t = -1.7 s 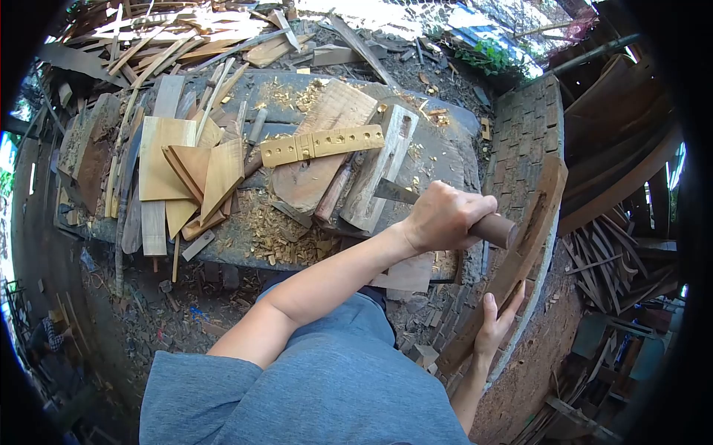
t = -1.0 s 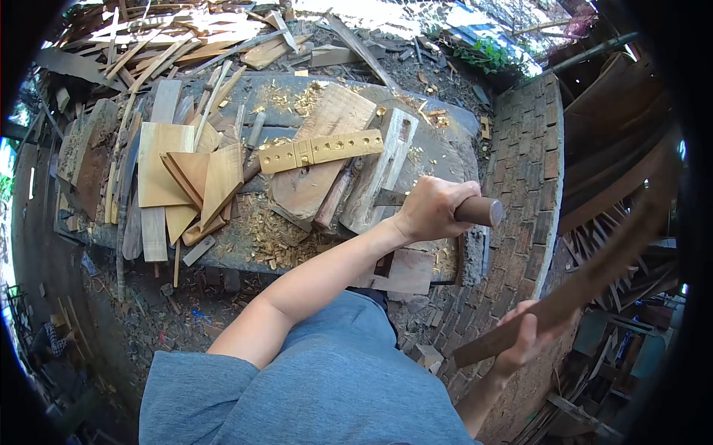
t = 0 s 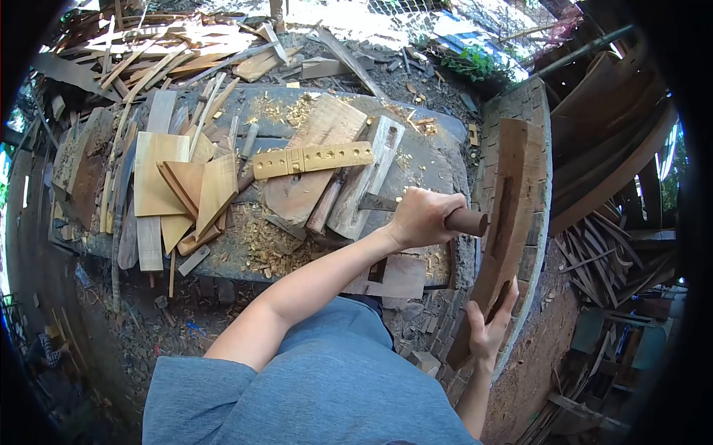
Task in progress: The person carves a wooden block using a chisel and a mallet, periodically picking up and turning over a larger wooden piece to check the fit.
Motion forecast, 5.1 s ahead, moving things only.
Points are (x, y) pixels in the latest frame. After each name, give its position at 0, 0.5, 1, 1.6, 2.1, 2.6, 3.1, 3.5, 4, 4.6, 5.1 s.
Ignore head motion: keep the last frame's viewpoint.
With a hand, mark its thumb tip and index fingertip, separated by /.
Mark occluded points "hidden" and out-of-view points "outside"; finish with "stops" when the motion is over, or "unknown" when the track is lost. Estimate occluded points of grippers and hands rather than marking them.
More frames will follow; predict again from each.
wide chisel with round wooden handle: (435, 215) (433, 212) (435, 197) (442, 196) (442, 198) (335, 140) (363, 159) (354, 166) (356, 167) hidden hidden
long brown slotted beam used as a mallet: (504, 239) (514, 241) (510, 240) (552, 239) (502, 235) (499, 249) (497, 243) (495, 239) (483, 218) (413, 184) (384, 162)
left hand: (459, 223)/(458, 213) (465, 216)/(457, 205) (465, 199)/(459, 187) (469, 204)/(467, 188) (470, 200)/(467, 189) (342, 94)/(334, 104) (384, 133)/(365, 122) (368, 139)/(356, 139) (372, 147)/(360, 144) (379, 161)/(366, 144) (351, 155)/(320, 142)
right hand: (470, 305)/(508, 272) (474, 298)/(513, 268) (474, 298)/(514, 268) (504, 302)/(533, 265) (480, 292)/(513, 255) (472, 294)/(507, 265) (468, 290)/(505, 262) (467, 285)/(501, 258) (457, 274)/(493, 240) (448, 294)/(476, 213) (435, 298)/(461, 202)

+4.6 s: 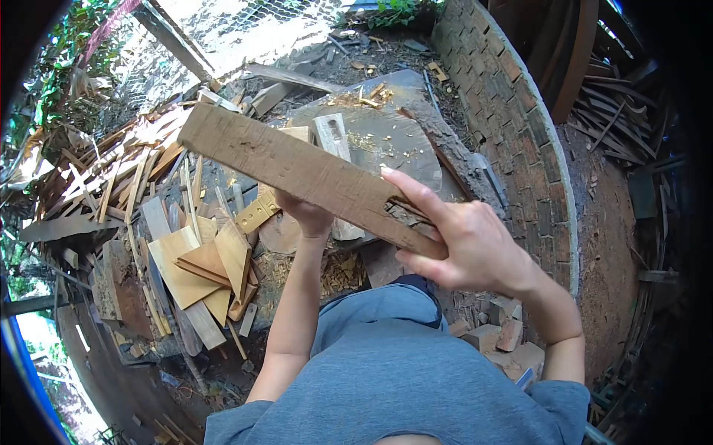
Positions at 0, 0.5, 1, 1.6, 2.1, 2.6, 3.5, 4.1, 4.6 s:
wide chisel with round wooden handle: hidden hidden (280, 201) (298, 205) hidden hidden (294, 211) (310, 202) (299, 209)
long brown slotted beam used as a mallet: (329, 184) (284, 188) (396, 201) (392, 202) (315, 171) (295, 219) (415, 185) (370, 132) (314, 198)
left hand: (318, 169)/(295, 165) (304, 173)/(276, 176) (265, 174)/(262, 185) (302, 176)/(295, 186) (319, 177)/(293, 181) (299, 191)/(286, 187) (294, 181)/(286, 191) (330, 182)/(311, 184) (346, 191)/(307, 178)
right hand: (425, 263)/(411, 170) (407, 275)/(370, 176) (408, 234)/(414, 183) (405, 238)/(412, 191) (416, 277)/(431, 159) (399, 288)/(359, 197) (426, 233)/(439, 176) (425, 257)/(448, 144) (414, 271)/(379, 187)

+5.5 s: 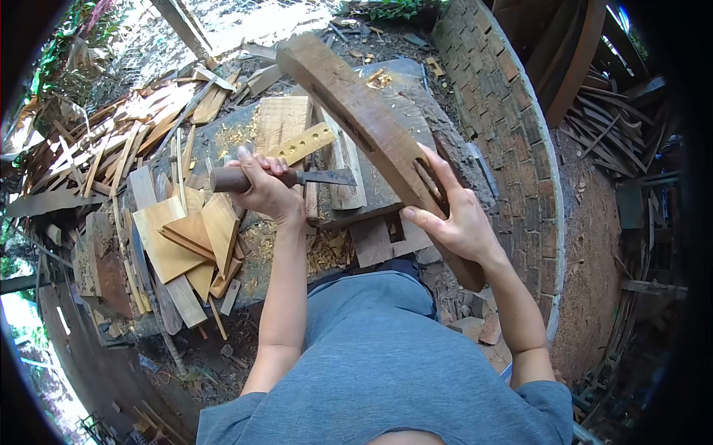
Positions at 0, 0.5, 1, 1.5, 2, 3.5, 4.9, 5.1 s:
wide chisel with round wooden handle: (278, 178) (308, 168) (305, 169) (303, 171) (286, 180) hidden (392, 171) (405, 192)
long brown slotted beam used as a mallet: (390, 150) (401, 148) (335, 150) (341, 111) (384, 156) (336, 156) (454, 149) (466, 142)
left hand: (243, 149)/(248, 164) (319, 138)/(309, 149) (362, 160)/(332, 141) (333, 155)/(304, 146) (266, 151)/(269, 167) (352, 155)/(322, 143) (432, 194)/(403, 165) (444, 205)/(423, 181)
right hand: (409, 214)/(420, 146) (418, 213)/(434, 149) (440, 233)/(427, 139) (431, 231)/(419, 133) (420, 232)/(426, 156) (440, 241)/(429, 144) (461, 227)/(484, 165) (470, 224)/(495, 160)

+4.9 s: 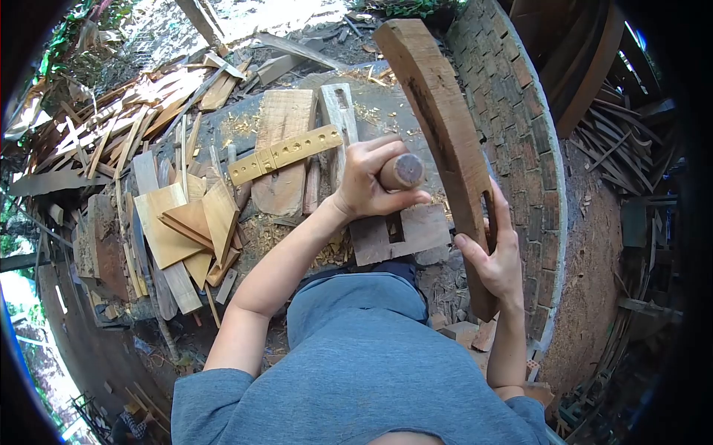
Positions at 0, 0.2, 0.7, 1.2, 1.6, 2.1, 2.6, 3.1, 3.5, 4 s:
wide chisel with round wooden handle: (392, 175) (405, 197) (400, 201) (412, 199) (409, 188) (405, 182) (382, 157) (264, 173) (246, 210) (212, 250)
long brown slotted beam used as a mallet: (459, 156) (472, 149) (550, 145) (595, 195) (485, 190) (569, 200) (493, 179) (413, 164) (383, 159) (383, 159)
left hand: (432, 202)/(405, 169) (444, 213)/(424, 187) (444, 204)/(426, 195) (452, 201)/(443, 198) (446, 194)/(439, 181) (438, 189)/(429, 176) (413, 146)/(397, 145) (265, 137)/(266, 150) (241, 175)/(245, 188) (195, 222)/(203, 230)
right hand: (460, 238)/(489, 175) (469, 235)/(500, 171) (528, 250)/(551, 189) (496, 294)/(523, 240) (482, 285)/(518, 231) (482, 279)/(524, 230) (470, 250)/(502, 203) (413, 190)/(428, 162) (397, 166)/(405, 161) outside

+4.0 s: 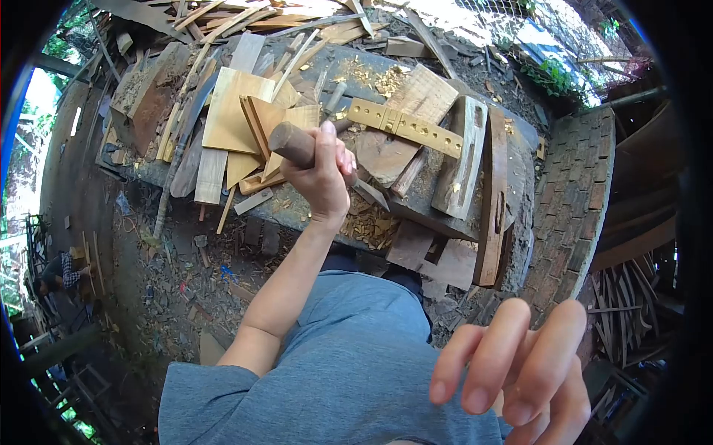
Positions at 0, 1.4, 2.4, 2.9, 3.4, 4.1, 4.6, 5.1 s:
wide chisel with round wooden handle: (323, 162) (328, 222) (248, 205) (366, 178) (330, 218) (329, 166) (347, 141) (324, 146)
pale grey mortised wooden block: (461, 158) (461, 158) (461, 158) (461, 158) (483, 175) (470, 167) (459, 164) (459, 164)
left hand: (327, 125)/(328, 139) (308, 187)/(317, 201) (230, 177)/(236, 188) (357, 136)/(362, 153) (306, 178)/(312, 194) (312, 126)/(312, 140) (334, 104)/(333, 120) (314, 116)/(314, 129)
right hand: outside (530, 236)/(511, 217) (427, 127)/(408, 95) (441, 208)/(480, 175) (506, 202)/(475, 192) (461, 213)/(483, 198) (458, 240)/(479, 221) (439, 221)/(445, 196)

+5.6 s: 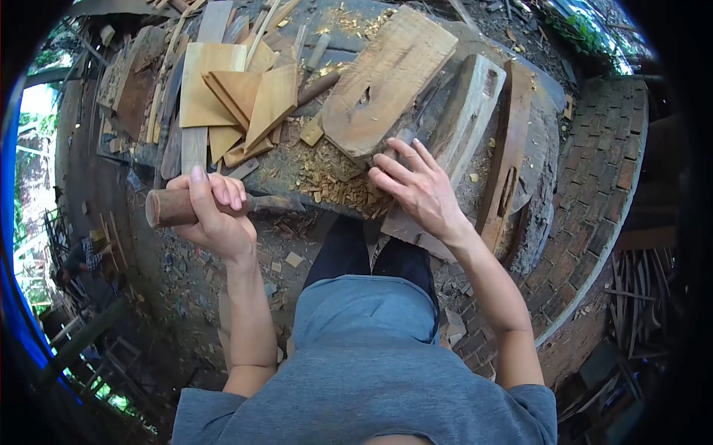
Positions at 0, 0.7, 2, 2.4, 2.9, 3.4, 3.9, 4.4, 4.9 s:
wide chisel with round wooden handle: (218, 205) (237, 266) (196, 291) (222, 273) (293, 261) (288, 266) (249, 263) (194, 283) (284, 339)
narrow chisel with reddish wooden handle: (401, 141) hidden hidden hidden hidden (336, 178) (333, 264) (372, 290) (483, 288)
left hand: (192, 170)/(202, 183) (192, 241)/(207, 250) (194, 270)/(202, 279) (224, 261)/(226, 269) (296, 254)/(297, 260) (294, 257)/(292, 262) (251, 253)/(254, 259) (193, 267)/(195, 272) (283, 316)/(283, 321)
right hand: (392, 188)/(379, 174) (397, 269)/(387, 258) (458, 236)/(460, 212) (314, 268)/(312, 259) (362, 206)/(362, 202) (328, 185)/(328, 180) (318, 263)/(318, 253) (358, 303)/(357, 284) (472, 304)/(474, 294)

